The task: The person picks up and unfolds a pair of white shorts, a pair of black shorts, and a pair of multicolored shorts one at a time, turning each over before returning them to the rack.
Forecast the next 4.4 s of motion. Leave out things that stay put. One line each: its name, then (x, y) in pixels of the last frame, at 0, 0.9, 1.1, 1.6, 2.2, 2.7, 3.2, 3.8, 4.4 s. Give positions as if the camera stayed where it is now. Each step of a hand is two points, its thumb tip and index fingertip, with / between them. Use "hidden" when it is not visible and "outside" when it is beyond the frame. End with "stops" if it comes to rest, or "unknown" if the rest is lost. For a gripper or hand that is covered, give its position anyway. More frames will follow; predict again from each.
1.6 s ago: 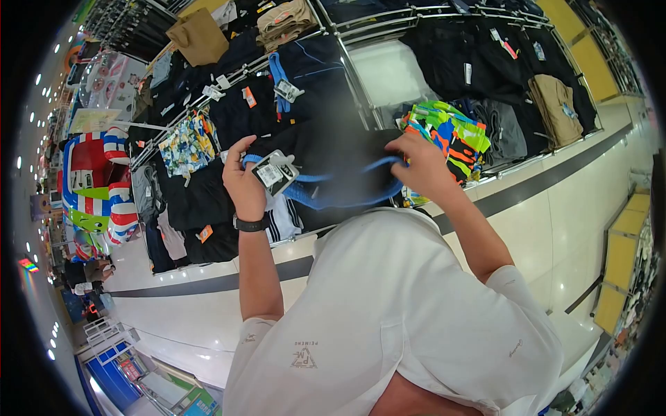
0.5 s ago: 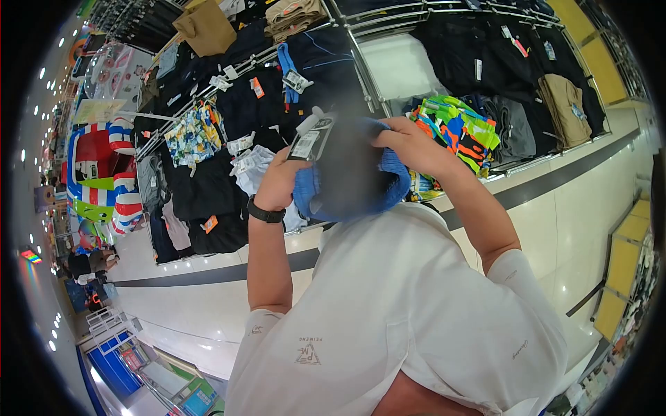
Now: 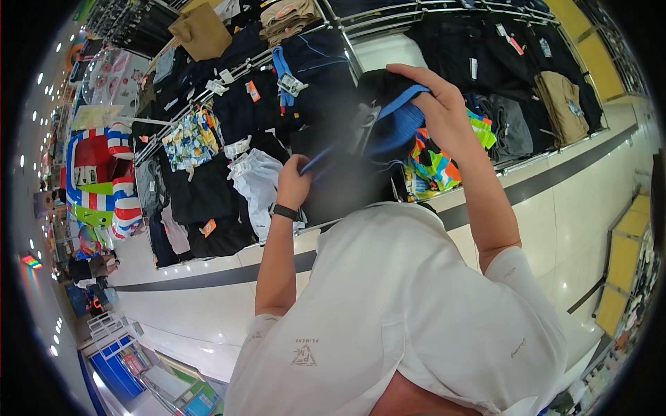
black shorts with blue waistband: (364, 135) (341, 63) (337, 40) (393, 118) (406, 137) (475, 83) (389, 142) (383, 145) (383, 145)
left hand: (307, 171)/(306, 162) (197, 38)/(206, 42) outside (303, 137)/(308, 125) (315, 102)/(331, 101) outside (317, 171)/(339, 175) (357, 201)/(351, 188) (352, 210)/(358, 202)
right hand: (411, 94)/(392, 72) outside outside (475, 193)/(466, 189) (475, 191)/(452, 174) (534, 249)/(518, 201) (348, 215)/(347, 209) (446, 165)/(449, 172) (447, 147)/(450, 152)

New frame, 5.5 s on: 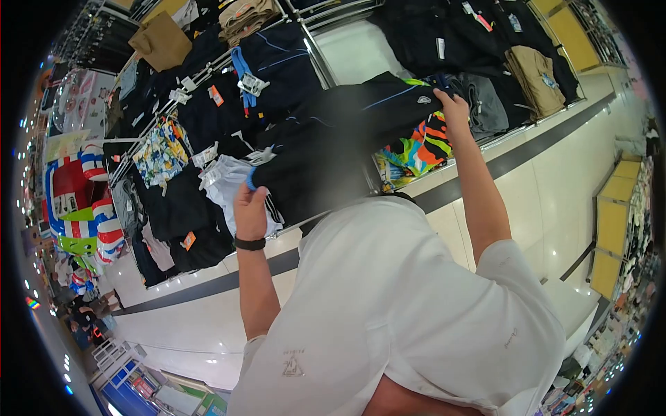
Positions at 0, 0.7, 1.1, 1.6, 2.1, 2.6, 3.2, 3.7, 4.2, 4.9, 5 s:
black shorts with blue waistband: (343, 133) (311, 158) (314, 164) (306, 171) (302, 177) (300, 176) (299, 178) (294, 176) (297, 114) (403, 127) (405, 124)
left hand: (263, 189)/(262, 173) (223, 187)/(220, 169) (239, 211)/(229, 190) (224, 235)/(220, 221) (228, 234)/(232, 224) (228, 231)/(235, 225) (238, 233)/(240, 229) (231, 235)/(233, 231) (166, 147)/(172, 139) (322, 165)/(317, 159) (326, 172)/(321, 167)
right hand: (436, 91)/(435, 92) (397, 114)/(403, 105) (394, 130)/(397, 120) (381, 117)/(379, 113) (358, 135)/(354, 123) (360, 142)/(350, 134) (341, 153)/(344, 148) (339, 132)/(344, 129) (412, 49)/(416, 51) (470, 146)/(473, 151) (470, 149)/(472, 154)

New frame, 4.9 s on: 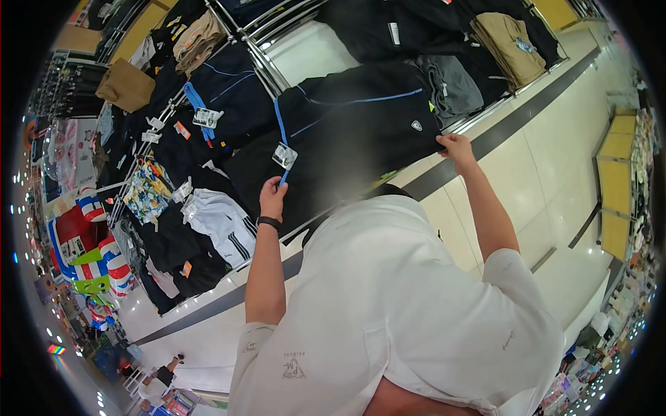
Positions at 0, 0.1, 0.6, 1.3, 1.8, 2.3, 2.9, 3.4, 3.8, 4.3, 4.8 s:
black shorts with blue waistband: (359, 130) (361, 126) (359, 122) (357, 125) (343, 114) (337, 137) (331, 144) (330, 157) (347, 146) stops
left hand: (285, 184)/(281, 178) (292, 189)/(287, 185) (300, 184)/(303, 187) (292, 182)/(294, 185) (258, 181)/(254, 167) (237, 230)/(233, 213) (204, 196)/(212, 183) (188, 231)/(198, 210) (234, 144)/(243, 142) (246, 129)/(247, 128) (307, 195)/(306, 197)
right hand: (437, 136)/(441, 141) (438, 139)/(442, 144) (432, 140)/(437, 141) (438, 134)/(444, 133) (454, 97)/(443, 90) (472, 88)/(460, 76) (441, 68)/(432, 71) (469, 101)/(464, 104) (401, 67)/(398, 71) (394, 70)/(395, 74) (413, 124)/(413, 119)

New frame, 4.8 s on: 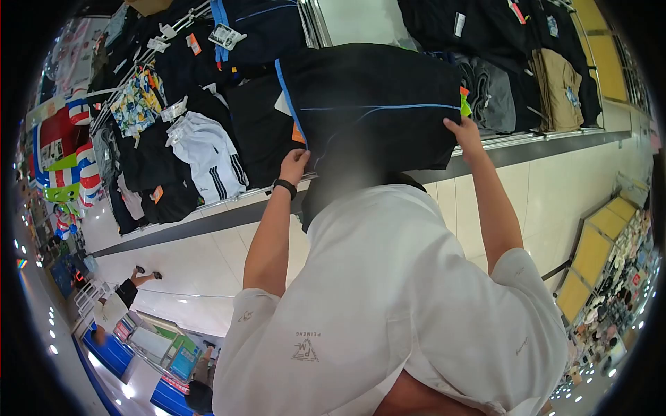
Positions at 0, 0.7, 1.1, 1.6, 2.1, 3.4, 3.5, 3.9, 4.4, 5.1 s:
left hand: (308, 151)/(307, 152) (293, 169)/(291, 168) (287, 165)/(287, 165) (279, 121)/(273, 122) (302, 156)/(301, 143) (300, 171)/(299, 139) (300, 171)/(302, 139) (297, 154)/(298, 140) (301, 166)/(297, 156) (299, 163)/(298, 166)
right hand: (446, 121)/(446, 115) (444, 139)/(442, 138) (451, 147)/(449, 145) (467, 115)/(464, 109) (459, 125)/(455, 119) (450, 174)/(447, 139) (451, 170)/(448, 137) (453, 156)/(452, 133) (453, 166)/(455, 160) (454, 165)/(455, 162)

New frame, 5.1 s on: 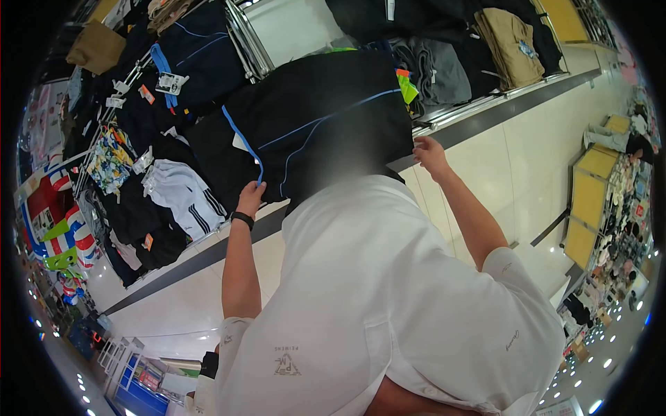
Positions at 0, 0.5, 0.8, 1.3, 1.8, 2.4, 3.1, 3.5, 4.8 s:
black shorts with blue waistband: (328, 120) (325, 119) (322, 120) (323, 121) (320, 122) (319, 118) (322, 119) (313, 111) (316, 111)
left hand: (265, 184)/(265, 186) (264, 187)/(255, 169) (264, 182)/(262, 163) (267, 187)/(263, 173) (279, 208)/(276, 184) (281, 192)/(282, 182) (264, 181)/(265, 172) (249, 148)/(249, 144) (247, 145)/(244, 147)
right hand: (413, 149)/(414, 146) (398, 151)/(392, 124) (394, 150)/(388, 127) (411, 144)/(407, 135) (395, 161)/(383, 144) (391, 155)/(381, 142) (395, 148)/(387, 140) (390, 108)/(389, 105) (395, 98)/(405, 104)

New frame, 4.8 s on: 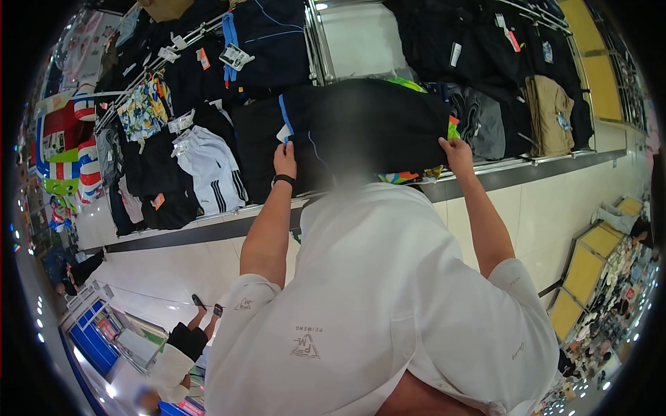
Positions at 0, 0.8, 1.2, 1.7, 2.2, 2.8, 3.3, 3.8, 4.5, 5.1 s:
black shorts with blue waistband: (366, 131) (367, 131) (357, 119) (362, 132) (361, 127) (407, 111) (420, 113) (413, 114) (411, 116) (401, 129)
left hand: (290, 141)/(286, 142) (297, 146)/(301, 147) (282, 133)/(281, 125) (295, 152)/(300, 153) (293, 152)/(298, 153) (402, 140)/(396, 127) (408, 137)/(409, 125) (380, 85)/(374, 81) (379, 61)/(379, 66) (359, 114)/(348, 110)
right hand: (440, 140)/(447, 148) (444, 134)/(441, 132) (445, 113)/(440, 109) (439, 118)/(443, 115) (357, 133)/(360, 110) (420, 125)/(405, 113) (453, 135)/(442, 135) (426, 149)/(413, 151) (411, 157)/(401, 157) (418, 167)/(407, 167)

